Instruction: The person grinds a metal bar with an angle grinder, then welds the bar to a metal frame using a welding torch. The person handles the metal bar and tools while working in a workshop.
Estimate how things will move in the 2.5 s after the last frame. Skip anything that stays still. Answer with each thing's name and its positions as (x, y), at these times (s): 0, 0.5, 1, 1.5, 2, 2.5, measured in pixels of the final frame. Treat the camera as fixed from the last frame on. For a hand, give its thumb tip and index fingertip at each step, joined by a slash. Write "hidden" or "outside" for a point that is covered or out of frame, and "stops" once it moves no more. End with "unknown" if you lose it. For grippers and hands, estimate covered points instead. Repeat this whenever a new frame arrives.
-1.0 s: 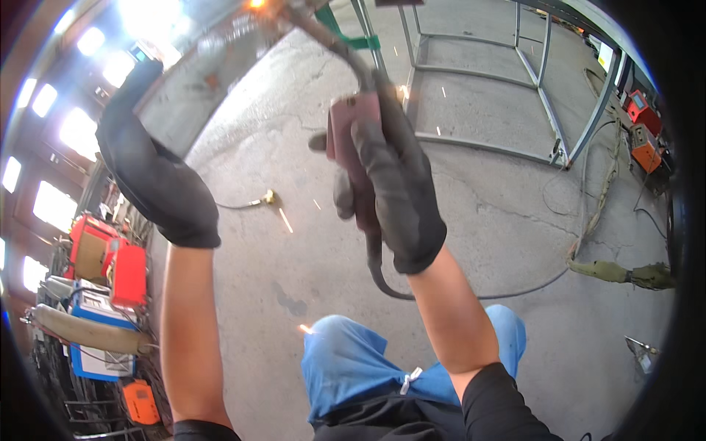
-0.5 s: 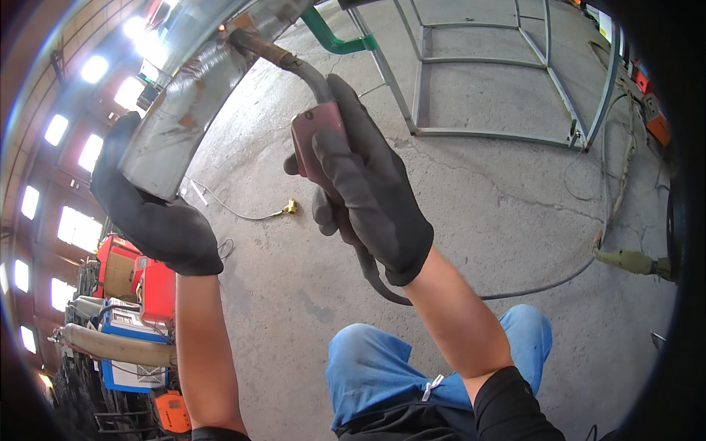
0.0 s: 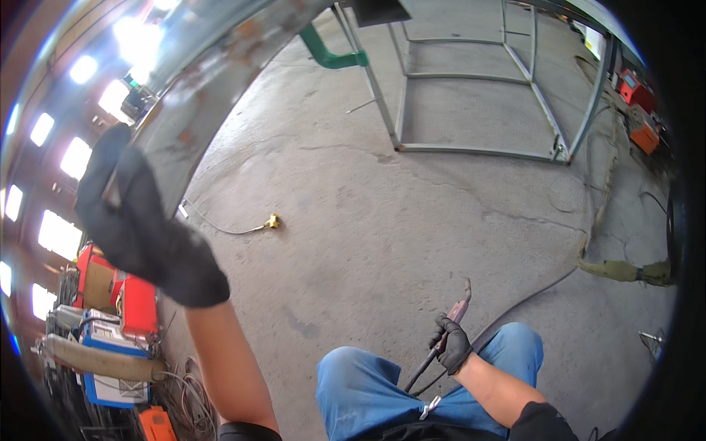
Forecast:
welding torch with red handle: (457, 312) (432, 400) outside hidden hidden hidden
left hand: (143, 168)/(134, 141) (180, 201)/(157, 184) (253, 211)/(233, 173) unknown
right hand: (441, 314)/(440, 321) (411, 396)/(408, 394) outside unknown

